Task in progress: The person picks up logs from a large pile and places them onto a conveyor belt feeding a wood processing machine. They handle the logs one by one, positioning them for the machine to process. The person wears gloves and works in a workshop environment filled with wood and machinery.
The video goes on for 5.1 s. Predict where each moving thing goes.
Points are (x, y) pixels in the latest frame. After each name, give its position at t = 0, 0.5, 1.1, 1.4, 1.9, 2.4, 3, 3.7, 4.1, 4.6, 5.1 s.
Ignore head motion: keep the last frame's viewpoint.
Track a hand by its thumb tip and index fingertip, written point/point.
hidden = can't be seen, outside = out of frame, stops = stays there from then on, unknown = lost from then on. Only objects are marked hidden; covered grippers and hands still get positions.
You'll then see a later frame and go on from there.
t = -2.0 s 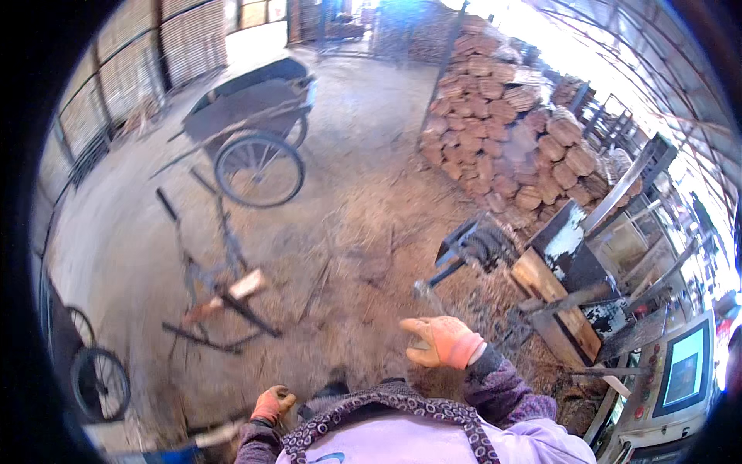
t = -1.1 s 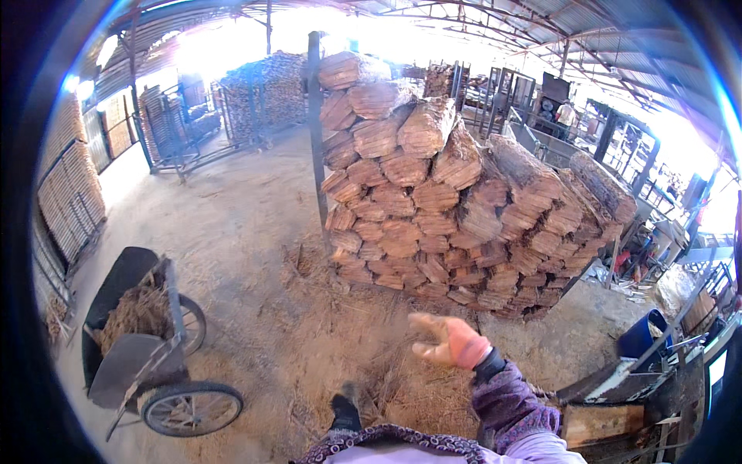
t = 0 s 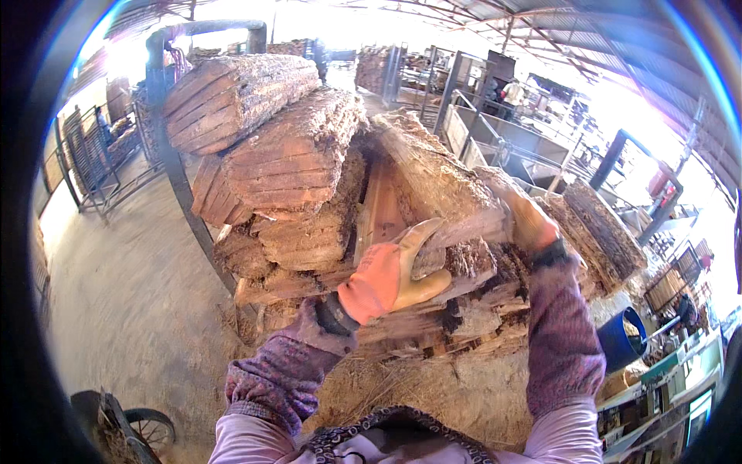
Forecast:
bark-covered sliced log: (441, 180) (426, 266) outside outside outside hidden hidden hidden hidden hidden hidden
pale flat-faced sliced log: (387, 203) (387, 203) (387, 203) (387, 203) (387, 203) (412, 201) (558, 366) outside outside hidden hidden
rough-barked log with pale stripe: hidden hidden hidden hidden (465, 235) (465, 235) (465, 235) (465, 235) (465, 235) (453, 238) (469, 215)
left hand: (445, 275)/(436, 220) (356, 296)/(393, 293) outside outside (442, 432)/(437, 420) (410, 394)/(413, 386) (529, 343)/(549, 340) outside (505, 415)/(509, 388) (441, 312)/(443, 274) (506, 289)/(494, 244)
right hand: (495, 196)/(476, 187) (473, 361)/(493, 316) outside outside (562, 454)/(574, 446) (421, 281)/(409, 246) outside outside outside/(584, 462) (495, 311)/(515, 269) (515, 235)/(514, 217)

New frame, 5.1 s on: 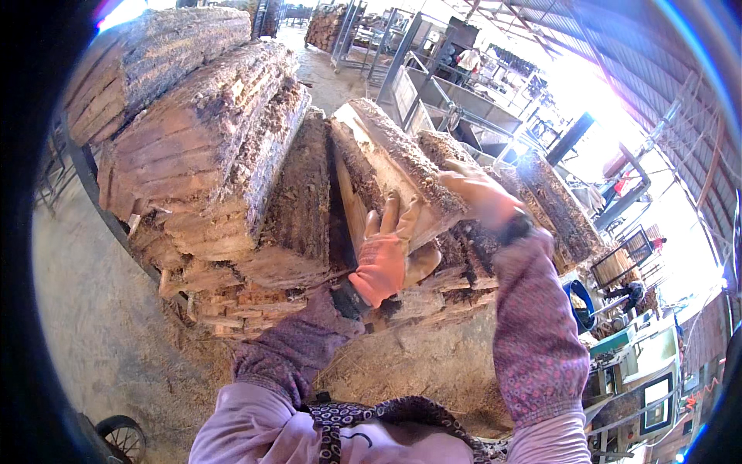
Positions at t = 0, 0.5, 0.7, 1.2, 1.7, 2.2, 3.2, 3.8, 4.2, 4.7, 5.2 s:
rough-barked log with pale stripe: (397, 165) (418, 275) (436, 324) outside (571, 447) (567, 459) (567, 459) (567, 459) (567, 459) hidden hidden
wide pale half log: hidden (380, 183) (380, 183) (380, 183) (380, 183) (380, 183) (401, 318) (512, 429) outside outside outside
left hand: (432, 254)/(417, 197) (370, 298)/(393, 291) (404, 334)/(425, 325) outside (442, 462)/(443, 447) (388, 360)/(390, 355) (330, 341)/(366, 346) (480, 428)/(484, 428) outside/(487, 460) outside (425, 463)/(427, 455)
right hand: (446, 187)/(449, 167) (480, 357)/(498, 295) (473, 433)/(501, 384) outside (543, 454)/(544, 454) (451, 280)/(466, 241) (433, 421)/(444, 393) outside/(494, 455) outside outside outside

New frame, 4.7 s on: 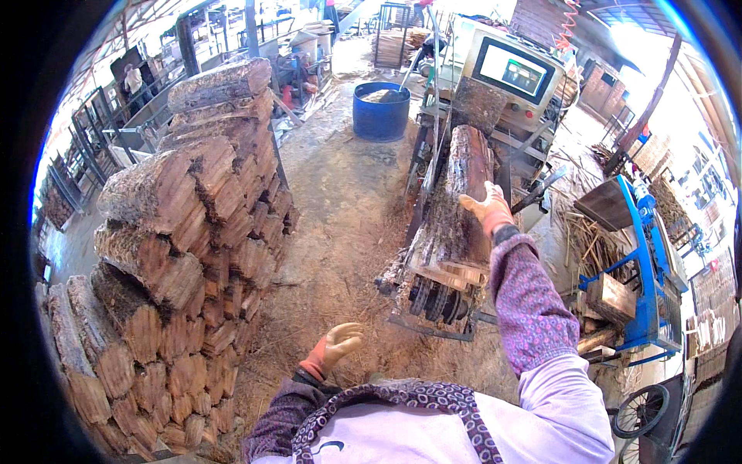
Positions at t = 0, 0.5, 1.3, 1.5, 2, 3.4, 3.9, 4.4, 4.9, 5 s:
dark reddish bark slab: (470, 186) (509, 241) (507, 217) (512, 225) (512, 225) (512, 225) (512, 225) (512, 225) hidden hidden
broad bark-topped log: (148, 194) (148, 194) (148, 194) (148, 194) (148, 194) (169, 194) (222, 237) (366, 262) (494, 185) (489, 179)
left hand: (358, 340)/(359, 326) (335, 350)/(336, 341) (307, 391)/(303, 377) (314, 377)/(309, 370) (257, 368)/(258, 361) (170, 234)/(142, 224) (200, 281)/(202, 263) (313, 304)/(326, 286) (465, 261)/(462, 223) (419, 301)/(418, 274)
right hand: (461, 200)/(486, 182) (511, 240)/(514, 235) (504, 270)/(505, 260) (478, 269)/(484, 253) (238, 249)/(234, 235) (215, 177)/(221, 173) (254, 252)/(256, 239) (379, 338)/(383, 316) (526, 183)/(512, 175) (510, 184)/(510, 178)

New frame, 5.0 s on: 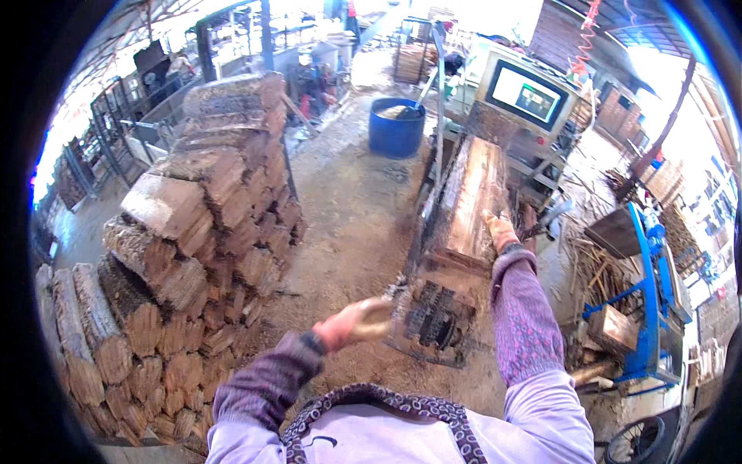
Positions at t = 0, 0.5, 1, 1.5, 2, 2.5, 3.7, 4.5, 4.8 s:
flat-faced orange-streaked log: (165, 206) (165, 206) (173, 210) (250, 224) (440, 232) (465, 196) (457, 187) stops
knobbly bark-covered log: (139, 249) (139, 249) (139, 249) (139, 249) (139, 249) (139, 249) (146, 247) (381, 234) (462, 238)
left hand: (391, 328)/(392, 301) (293, 377)/(286, 365) (249, 354)/(249, 347) (177, 237)/(198, 223) (365, 235)/(371, 193) (361, 312)/(365, 288) (143, 280)/(141, 273) (375, 296)/(333, 224) (452, 274)/(414, 189)
right hand: (489, 208)/(491, 201) (288, 259)/(281, 221) (171, 236)/(151, 225) (251, 283)/(258, 252) (401, 349)/(456, 296) (492, 211)/(497, 210) (155, 240)/(164, 242) (370, 334)/(381, 297) (453, 326)/(466, 295)

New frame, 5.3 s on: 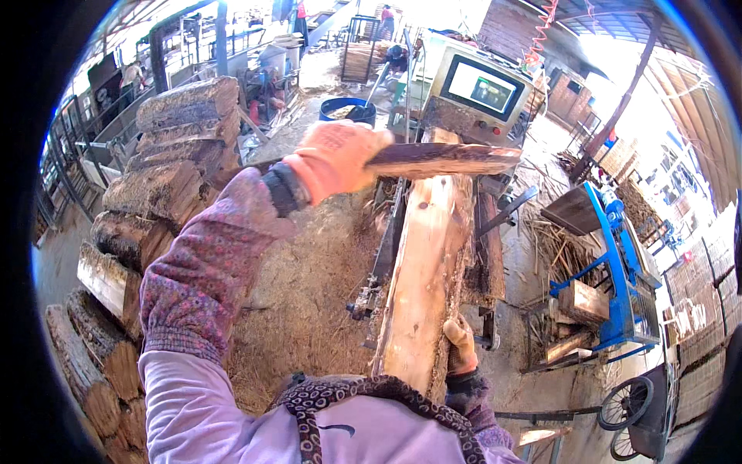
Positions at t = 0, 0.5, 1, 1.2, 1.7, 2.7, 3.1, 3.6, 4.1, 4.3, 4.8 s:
knobbly bark-covered log: (427, 273) (475, 186) (433, 177) stops
thin bark-edged slab: (394, 160) (287, 188) (322, 230) (319, 189) (502, 401) (507, 246) (484, 249) hidden hidden hidden hidden
pale knotty half log: (110, 282) (110, 282) (110, 282) (110, 282) (110, 282) (110, 282) (110, 282) (110, 282) (116, 257) (107, 287) (140, 295)
left hand: (377, 174)/(382, 142) (274, 243)/(264, 226) (298, 268)/(300, 250) (376, 254)/(392, 244) (432, 218)/(443, 198) (438, 221)/(442, 197) (433, 225)/(423, 213) (270, 365)/(269, 354) (212, 382)/(208, 373) (169, 346)/(185, 337) (162, 311)/(171, 292)
right hand: (450, 320)/(442, 304) (490, 199)/(489, 188) (406, 231)/(409, 182) (441, 309)/(448, 282) (450, 431)/(450, 426) (488, 286)/(495, 281) (387, 374)/(388, 361) (312, 379)/(312, 364) (168, 249)/(170, 250) (162, 273)/(168, 278) (223, 338)/(221, 349)

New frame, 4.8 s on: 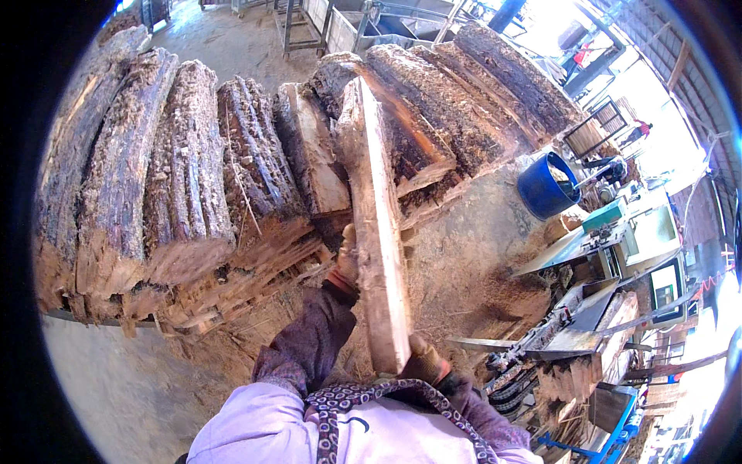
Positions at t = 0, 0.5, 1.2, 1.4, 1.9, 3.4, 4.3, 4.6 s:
pale knotty half log: (376, 226) (422, 264) (550, 243) (432, 251) (427, 257) (551, 438) (616, 390) (610, 334)
knotty slab with bark flap: hidden hidden hidden hidden hidden (636, 367) (486, 299) (481, 320)
left hand: (344, 230)/(374, 224) (391, 289)/(398, 271) (464, 288)/(483, 247) (395, 296)/(405, 290) (395, 303)/(367, 249) (670, 324)/(697, 307) (398, 335)/(393, 330) (403, 365)/(392, 368)
right hand: (415, 336)/(388, 332) (425, 293)/(431, 279) (556, 300)/(533, 264) (442, 246)/(429, 232) (435, 254)/(436, 252) (537, 437)/(539, 424) (638, 395)/(634, 381) (600, 355)/(602, 350)

